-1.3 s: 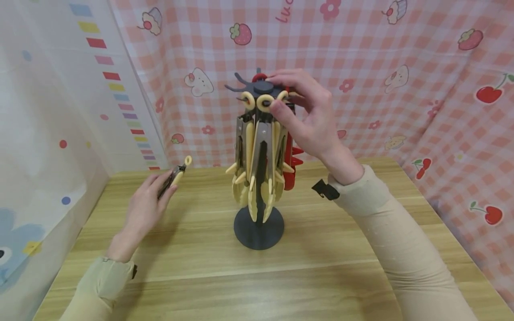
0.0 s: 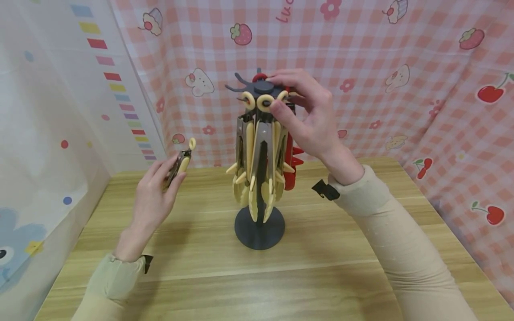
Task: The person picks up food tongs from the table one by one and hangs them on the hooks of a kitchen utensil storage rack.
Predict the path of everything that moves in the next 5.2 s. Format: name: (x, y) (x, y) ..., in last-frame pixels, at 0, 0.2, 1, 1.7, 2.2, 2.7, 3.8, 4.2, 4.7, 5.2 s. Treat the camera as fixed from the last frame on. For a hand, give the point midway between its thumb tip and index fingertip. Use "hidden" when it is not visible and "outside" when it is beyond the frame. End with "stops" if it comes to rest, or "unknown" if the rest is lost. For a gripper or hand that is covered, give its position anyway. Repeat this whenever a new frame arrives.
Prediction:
yellow and steel food tongs: (177, 170) (178, 167) (184, 158) (190, 150) (196, 145) (201, 141) (210, 138) (212, 137) (214, 137) (216, 137)
left hand: (184, 165) (185, 162) (192, 151) (199, 140) (203, 134) (206, 129) (214, 123) (216, 122) (219, 122) (221, 121)

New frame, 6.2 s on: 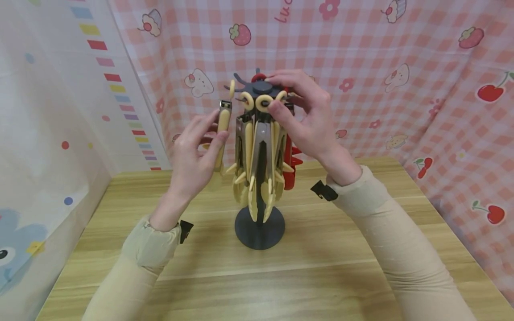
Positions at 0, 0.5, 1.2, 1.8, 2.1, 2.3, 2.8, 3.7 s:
yellow and steel food tongs: (222, 137) (227, 138) (230, 139) (231, 139) (232, 140) (232, 140) (232, 141) hidden

